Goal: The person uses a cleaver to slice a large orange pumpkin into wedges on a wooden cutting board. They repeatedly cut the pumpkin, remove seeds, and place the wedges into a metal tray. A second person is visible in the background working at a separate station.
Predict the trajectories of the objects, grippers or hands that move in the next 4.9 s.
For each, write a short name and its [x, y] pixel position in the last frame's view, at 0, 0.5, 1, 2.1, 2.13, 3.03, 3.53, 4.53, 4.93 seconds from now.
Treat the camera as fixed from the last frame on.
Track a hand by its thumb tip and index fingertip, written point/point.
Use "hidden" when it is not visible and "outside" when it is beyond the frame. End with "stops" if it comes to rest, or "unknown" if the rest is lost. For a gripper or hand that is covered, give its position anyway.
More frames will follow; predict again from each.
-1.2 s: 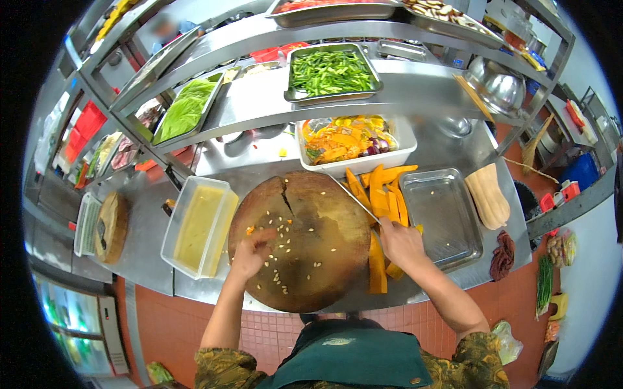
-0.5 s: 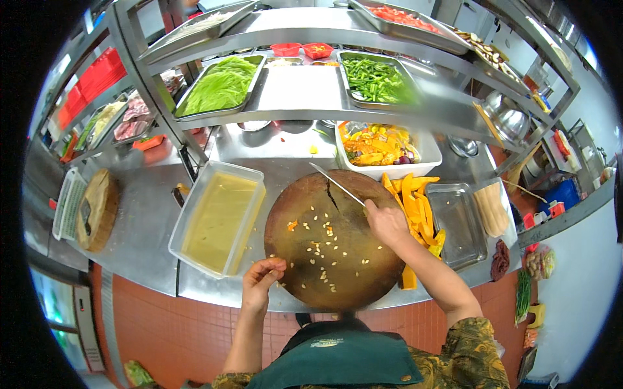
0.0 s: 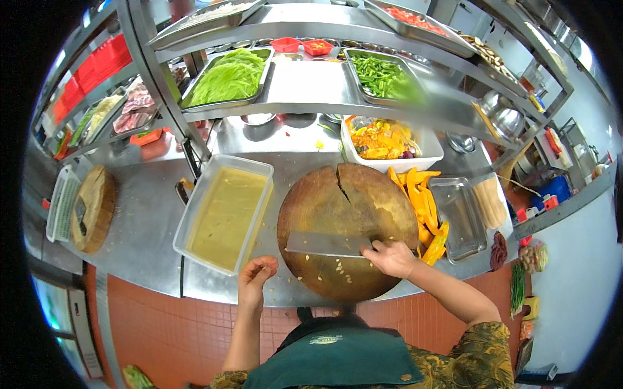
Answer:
steel cleaver with black handle: [339, 247] [371, 244] [387, 244] [373, 285] [369, 285] [310, 274] [375, 199] [413, 190] [419, 197]
left hand: [269, 268]/[271, 258] [297, 259]/[291, 240] [312, 261]/[310, 245] [327, 257]/[319, 237] [327, 257]/[319, 237] [307, 246]/[299, 228] [387, 172]/[388, 154] [385, 143]/[382, 132] [377, 127]/[374, 125]
right hand: [375, 258]/[366, 250] [401, 267]/[399, 258] [409, 274]/[410, 270] [382, 308]/[378, 309] [379, 308]/[374, 308] [320, 295]/[317, 296] [389, 206]/[387, 208] [436, 193]/[432, 192] [442, 203]/[439, 203]

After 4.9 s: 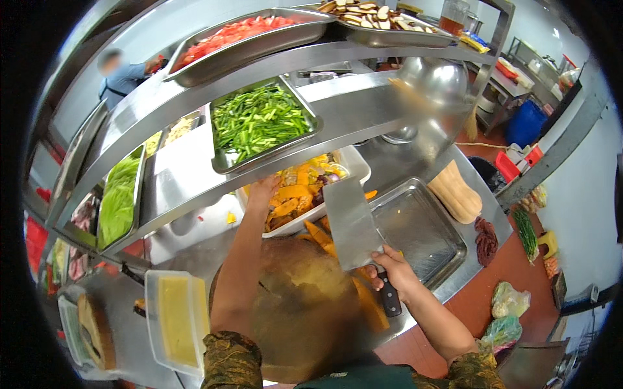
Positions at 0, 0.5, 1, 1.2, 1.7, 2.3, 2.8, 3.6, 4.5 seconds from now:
steel cleaver with black handle: [357, 236] [310, 298] [296, 311] [276, 309] [276, 309] [276, 309] [281, 322] outside outside
dark red cloth: [486, 241] [486, 241] [486, 241] [486, 241] [486, 241] [486, 239] [451, 314] [271, 371] [239, 334]
left hand: [276, 177]/[277, 172] [196, 224]/[213, 216] [216, 270]/[243, 262] [306, 302]/[336, 293] [456, 346]/[472, 325] [391, 373]/[385, 361] [319, 367]/[288, 359] outside outside
right hand: [375, 255]/[371, 255] [334, 343]/[326, 320] [312, 358]/[310, 341] outside/[319, 379] [470, 351]/[475, 335] [486, 238]/[496, 225] [460, 312]/[459, 297] [265, 366]/[251, 358] [214, 328]/[212, 323]

